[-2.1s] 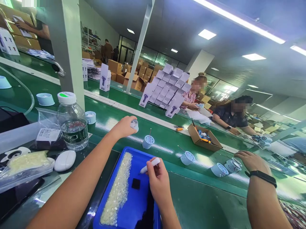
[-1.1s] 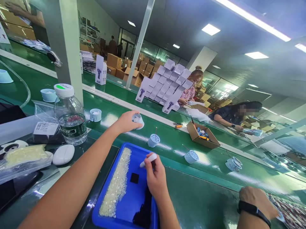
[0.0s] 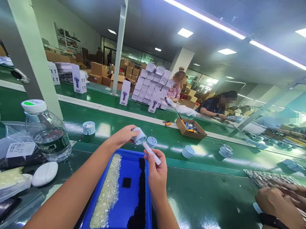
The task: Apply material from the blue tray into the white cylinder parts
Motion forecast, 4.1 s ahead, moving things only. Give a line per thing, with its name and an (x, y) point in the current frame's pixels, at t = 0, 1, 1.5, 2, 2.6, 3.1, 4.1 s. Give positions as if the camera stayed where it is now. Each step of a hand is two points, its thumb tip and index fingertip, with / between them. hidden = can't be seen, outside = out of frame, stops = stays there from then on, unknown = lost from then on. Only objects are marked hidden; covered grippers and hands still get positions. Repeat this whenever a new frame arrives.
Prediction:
white applicator pen: (152, 153) (149, 149) (143, 152) (135, 161) (134, 163) (139, 163) (133, 169)
bluish-white plastic cylinder part: (139, 136) hidden (127, 136) (122, 142) stops
bluish-white plastic cylinder part: (88, 128) (88, 128) (88, 128) (88, 128) (106, 132) (109, 124) (117, 128)
left hand: (143, 131)/(141, 133) (153, 128)/(149, 131) (132, 142)/(131, 131) (125, 130)/(124, 123) (111, 132)/(109, 131) (118, 122)/(109, 124) (126, 121)/(123, 124)
right hand: (152, 154)/(152, 151) (149, 154)/(141, 150) (144, 156)/(143, 152) (136, 159)/(134, 160) (135, 160)/(134, 162) (137, 160)/(139, 167) (131, 167)/(131, 172)

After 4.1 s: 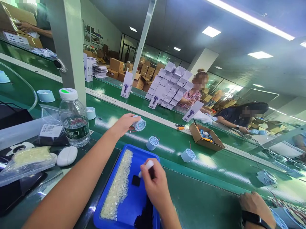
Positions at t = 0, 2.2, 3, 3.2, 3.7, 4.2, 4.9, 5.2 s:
white applicator pen: (146, 168) (164, 149) (158, 158) (146, 160) (144, 162) (145, 162) (161, 163) (159, 163)
bluish-white plastic cylinder part: (139, 125) hidden (153, 140) stops
bluish-white plastic cylinder part: (90, 113) (90, 113) (90, 113) (120, 120) (123, 132) (123, 127) (129, 126) (133, 123)
right hand: (144, 165)/(144, 170) (165, 154)/(161, 147) (158, 158)/(156, 155) (147, 160)/(145, 158) (145, 161)/(143, 160) (146, 160)/(144, 161) (161, 157)/(161, 164) (158, 158)/(158, 166)

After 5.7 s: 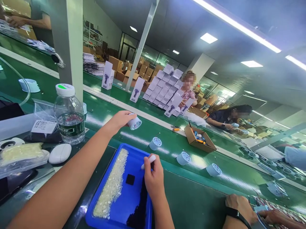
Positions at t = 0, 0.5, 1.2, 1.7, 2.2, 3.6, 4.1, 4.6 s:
white applicator pen: (149, 162) (148, 165) (161, 155) (154, 156) hidden (142, 160) (155, 162) (152, 162)
bluish-white plastic cylinder part: (134, 122) (142, 132) (149, 136) (159, 137) (164, 139) (160, 146) stops
bluish-white plastic cylinder part: (84, 109) (84, 109) (84, 109) (84, 109) (84, 109) (84, 109) (116, 130) (123, 133)
left hand: (138, 116)/(136, 119) (147, 123)/(142, 127) (156, 129)/(148, 131) (167, 127)/(157, 135) (174, 132)/(164, 136) (116, 129)/(110, 125) (124, 127)/(119, 129) (128, 132)/(126, 128)
right hand: (148, 159)/(148, 166) (148, 163)/(147, 163) (162, 158)/(161, 153) (153, 157)/(146, 158) unknown

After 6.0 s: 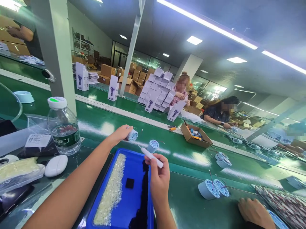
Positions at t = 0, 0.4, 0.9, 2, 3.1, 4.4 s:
white applicator pen: (152, 157) (154, 155) (157, 156) (156, 154) (144, 162) (154, 162)
bluish-white plastic cylinder part: (132, 135) (143, 136) (144, 138) (164, 137) (138, 140) (144, 144)
bluish-white plastic cylinder part: (50, 110) (50, 110) (50, 110) (50, 110) (50, 110) (115, 134)
left hand: (134, 128)/(133, 132) (147, 129)/(141, 133) (149, 130)/(141, 133) (162, 139)/(154, 136) (136, 140)/(137, 139) (122, 131)/(119, 133)
right hand: (154, 158)/(153, 156) (157, 157)/(155, 153) (160, 158)/(157, 154) (151, 159)/(147, 153) (142, 161)/(143, 162) (153, 158)/(151, 161)

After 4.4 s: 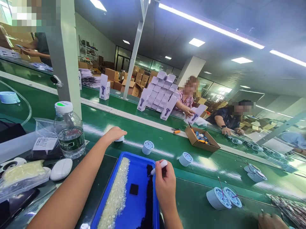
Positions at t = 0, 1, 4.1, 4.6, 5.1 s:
white applicator pen: (159, 167) (158, 168) (171, 162) (162, 162) (154, 162)
bluish-white plastic cylinder part: (120, 137) (124, 135) (204, 126) (203, 132) (137, 133)
left hand: (126, 134)/(123, 136) (128, 133)/(125, 133) (180, 141)/(171, 140) (177, 141)/(170, 143) (141, 143)/(140, 136)
right hand: (158, 163)/(156, 166) (157, 163)/(156, 162) (167, 160)/(168, 154) unknown

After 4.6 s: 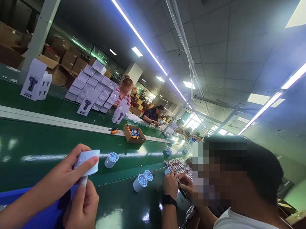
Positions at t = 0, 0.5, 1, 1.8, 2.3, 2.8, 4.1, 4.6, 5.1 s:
white applicator pen: (75, 191) (63, 195) (45, 211) (30, 224) (73, 197) (68, 199) (52, 210) (50, 212) (50, 213)
bluish-white plastic cylinder part: (88, 162) outside outside stops
left hand: (98, 155)/(92, 158) (40, 172)/(41, 158) outside outside (6, 158)/outside outside (12, 168)/outside (9, 169)/outside (10, 168)/outside

